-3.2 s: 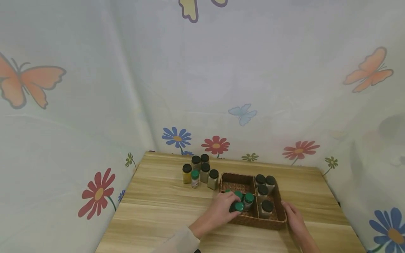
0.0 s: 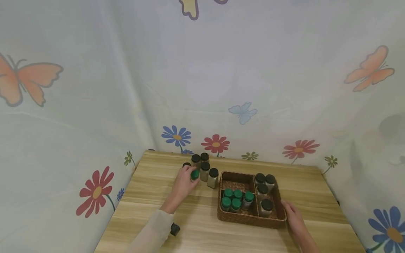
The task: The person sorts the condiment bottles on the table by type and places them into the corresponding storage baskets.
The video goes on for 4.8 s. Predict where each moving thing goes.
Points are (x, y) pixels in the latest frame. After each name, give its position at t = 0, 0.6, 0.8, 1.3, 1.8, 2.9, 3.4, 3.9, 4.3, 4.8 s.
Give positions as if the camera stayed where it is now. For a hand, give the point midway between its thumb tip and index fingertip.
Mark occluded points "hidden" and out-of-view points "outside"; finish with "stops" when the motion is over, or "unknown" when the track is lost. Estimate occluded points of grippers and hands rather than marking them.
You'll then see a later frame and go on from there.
green-capped spice bottle: (195, 177) (196, 179) (196, 180) (198, 181) (218, 181) (248, 204) (249, 206) stops
left hand: (195, 172) (194, 175) (194, 175) (196, 176) (216, 176) (247, 199) (248, 202) (247, 204) stops

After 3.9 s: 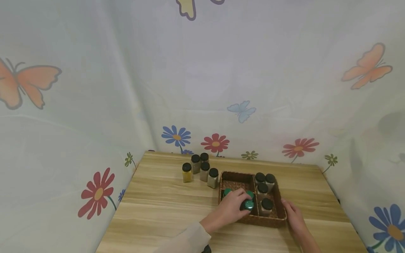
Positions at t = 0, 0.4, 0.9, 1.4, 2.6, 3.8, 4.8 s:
left hand: (247, 203) (246, 204) (246, 205) (247, 204) (212, 173) (211, 177) (208, 183)

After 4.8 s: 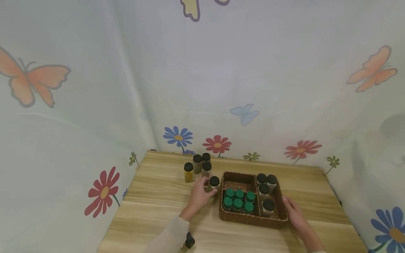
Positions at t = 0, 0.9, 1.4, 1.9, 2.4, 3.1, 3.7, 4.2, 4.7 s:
black-capped jar of pale spice: (214, 185) (212, 187) (217, 180) (243, 185) (262, 188) (274, 187) (276, 190) stops
left hand: (210, 183) (209, 184) (214, 177) (239, 180) (258, 182) (269, 182) (271, 184) (270, 186) (270, 188)

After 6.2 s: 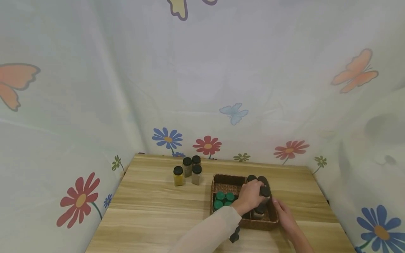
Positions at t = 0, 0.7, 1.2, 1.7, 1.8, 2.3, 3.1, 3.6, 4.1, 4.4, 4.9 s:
left hand: (260, 190) (255, 184) (230, 176) (201, 169) (198, 167) (196, 167) (195, 173) (195, 176) (195, 178) (195, 177) (200, 173)

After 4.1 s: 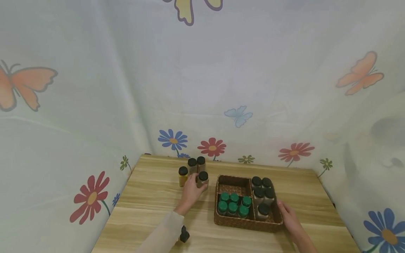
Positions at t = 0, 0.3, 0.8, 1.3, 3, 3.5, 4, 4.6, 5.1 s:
black-capped jar of grey-brown spice: (202, 181) (202, 182) (207, 178) (226, 174) (276, 202) (275, 206) stops
left hand: (200, 178) (200, 178) (205, 173) (223, 170) (275, 199) (273, 204) (270, 207) (269, 208) (271, 203)

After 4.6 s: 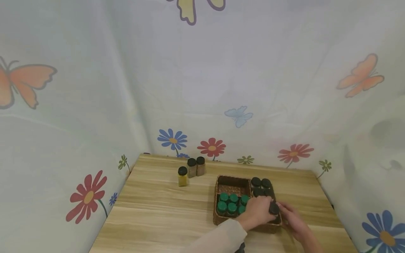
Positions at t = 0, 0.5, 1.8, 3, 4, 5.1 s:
black-capped jar of yellow spice: (183, 176) (183, 176) (183, 176) (182, 177) (183, 178) (219, 175)
left hand: (268, 208) (271, 204) (208, 179) (180, 170) (181, 173) (216, 171)

